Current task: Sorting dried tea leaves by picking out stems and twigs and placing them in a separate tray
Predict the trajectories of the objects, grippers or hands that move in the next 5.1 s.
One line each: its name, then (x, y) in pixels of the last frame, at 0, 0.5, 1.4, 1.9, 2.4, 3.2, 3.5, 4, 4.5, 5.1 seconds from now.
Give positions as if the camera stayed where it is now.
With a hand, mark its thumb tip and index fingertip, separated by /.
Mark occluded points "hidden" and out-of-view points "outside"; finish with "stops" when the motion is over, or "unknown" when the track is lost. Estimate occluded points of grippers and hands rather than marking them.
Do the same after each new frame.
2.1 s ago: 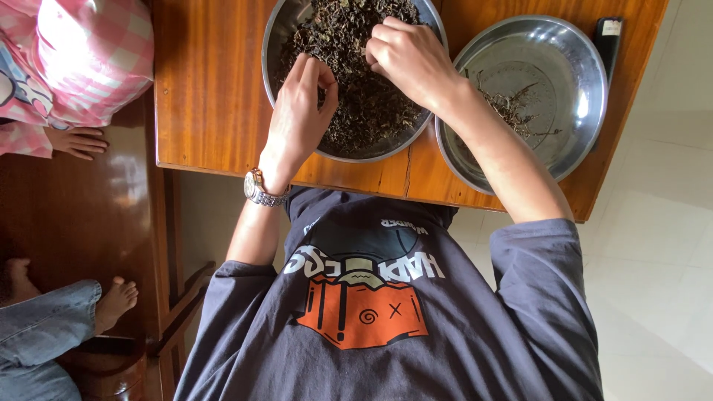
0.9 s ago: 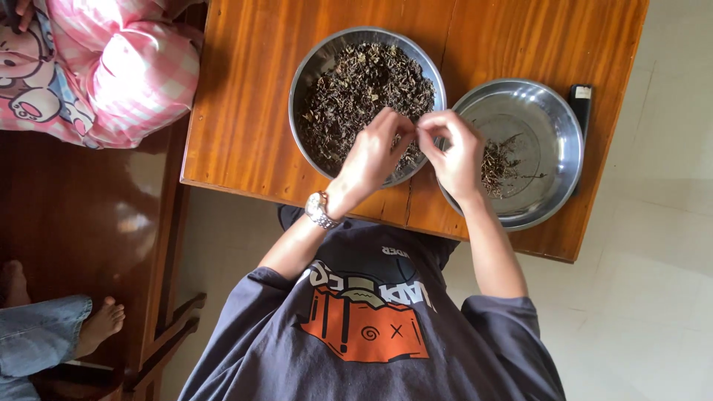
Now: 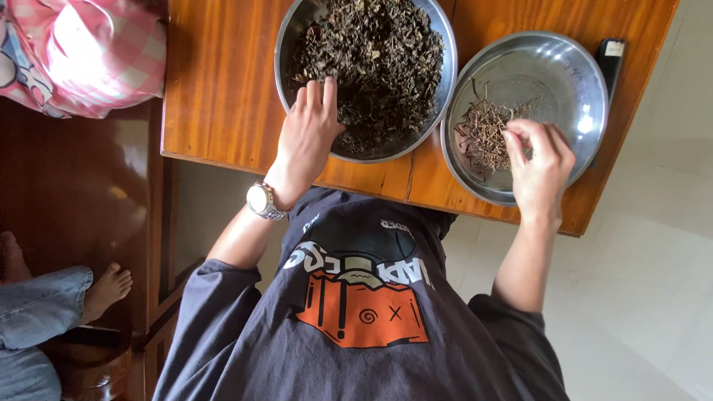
clump of dried tea leaves: hidden hidden (361, 72) (365, 72) (364, 75) (362, 83) (357, 86) hidden hidden hidden
left hand: (340, 130)/(328, 80) (355, 123)/(337, 70) (365, 91)/(353, 48) (370, 89)/(360, 52) (374, 86)/(364, 55) (379, 82)/(377, 71) (372, 79)/(373, 69) (376, 81)/(381, 69) (380, 90)/(384, 60) (367, 91)/(369, 51)
right hand: (506, 128)/(509, 121) (383, 125)/(386, 68) (380, 96)/(374, 58) (386, 86)/(382, 70) (387, 91)/(384, 72) (391, 93)/(392, 72) (382, 88)/(389, 75) (378, 81)/(382, 73) (379, 80)/(383, 74) (386, 79)/(388, 75)

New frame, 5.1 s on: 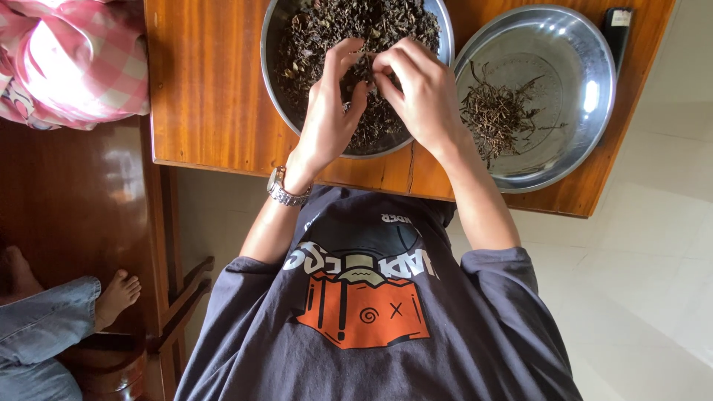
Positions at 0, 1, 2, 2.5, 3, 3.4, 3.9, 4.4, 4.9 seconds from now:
thin brown tea stem: (373, 74) (388, 80) (503, 134) hidden hidden hidden hidden hidden hidden
left hand: (359, 85)/(359, 43) (357, 63)/(351, 43) (334, 96)/(336, 87) (327, 85)/(333, 93) (338, 98)/(334, 100) (340, 99)/(328, 103) (337, 102)/(337, 99) stops
right hand: (378, 70)/(381, 66) (397, 83)/(395, 71) (505, 128)/(515, 130) (469, 121)/(473, 119) (395, 102)/(398, 96) (386, 105)/(391, 98) (370, 107)/(366, 105) (365, 118)/(366, 111) (366, 112)/(370, 115)

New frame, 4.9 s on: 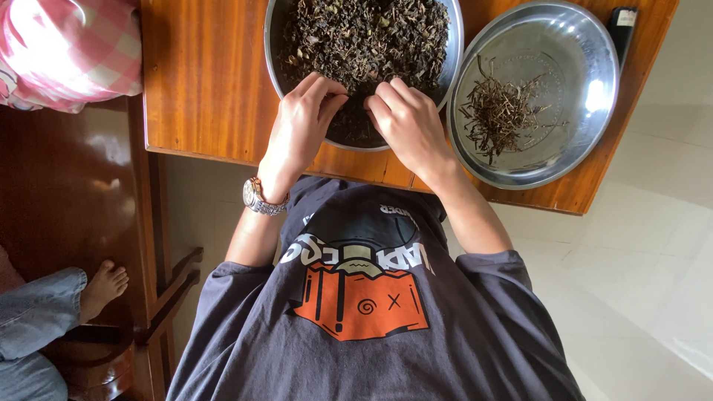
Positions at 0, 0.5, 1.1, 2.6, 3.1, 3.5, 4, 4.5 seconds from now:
left hand: (345, 96)/(344, 92) (355, 118)/(347, 116) (363, 120)/(378, 122) (533, 158)/(530, 162) (509, 151)/(511, 149) (471, 152)/(466, 151) (321, 87)/(311, 79) (291, 88)/(303, 77)
right hand: (374, 104)/(378, 107) (382, 112)/(380, 109) (536, 132)/(539, 139) (534, 152)/(541, 146) (510, 145)/(514, 153) (498, 129)/(499, 133) (393, 99)/(398, 85) (396, 98)/(400, 93)

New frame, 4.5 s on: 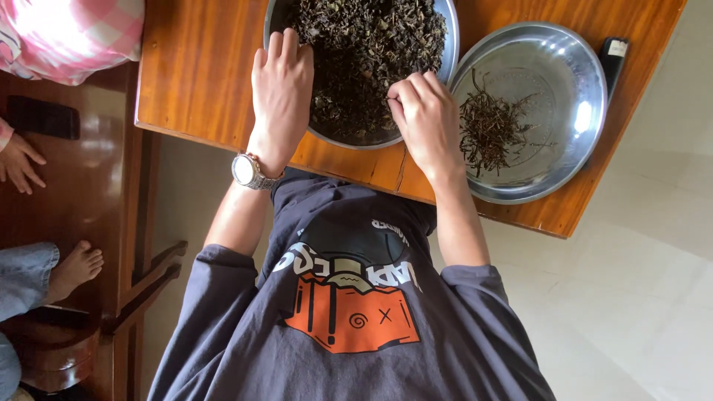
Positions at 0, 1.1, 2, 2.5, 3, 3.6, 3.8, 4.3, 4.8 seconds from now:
left hand: (286, 76)/(300, 65) (357, 73)/(350, 70) (348, 82)/(351, 79) (349, 103)/(349, 103) (349, 106)/(349, 106) (355, 111)/(355, 109) (354, 109)/(354, 108) (369, 53)/(370, 48) (381, 65)/(380, 61)
right hand: (392, 98)/(396, 92) (412, 97)/(412, 88) (417, 32)/(416, 11) (406, 16)/(407, 4) (409, 15)/(408, 2) (406, 25)/(407, 18) (409, 22)/(412, 20) (395, 38)/(397, 35) (391, 63)/(392, 51)

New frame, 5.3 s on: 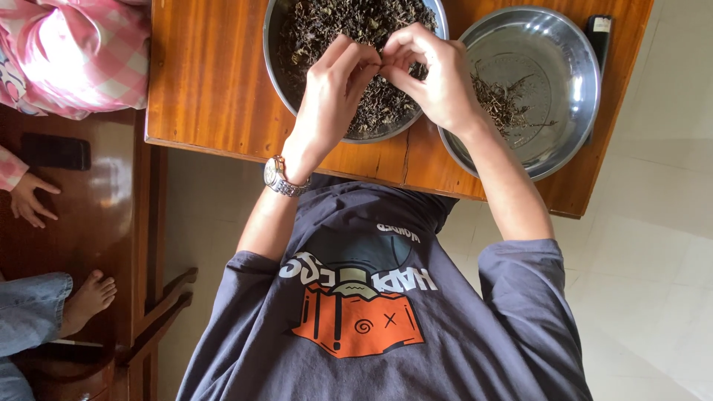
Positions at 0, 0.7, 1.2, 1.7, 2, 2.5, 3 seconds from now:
thin brown tea stem: (381, 63) (388, 105) hidden hidden hidden hidden hidden
left hand: (375, 63)/(376, 62) (385, 110)/(381, 105) (477, 121)/(472, 121) (313, 71)/(300, 54) (290, 58)/(300, 54) (309, 66)/(302, 46) (317, 73)/(315, 49)
right hand: (377, 71)/(384, 52) (391, 112)/(394, 102) (502, 125)/(499, 129) (486, 128)/(486, 131) (477, 129)/(478, 132) (483, 129)/(481, 134) (481, 133)/(479, 136)

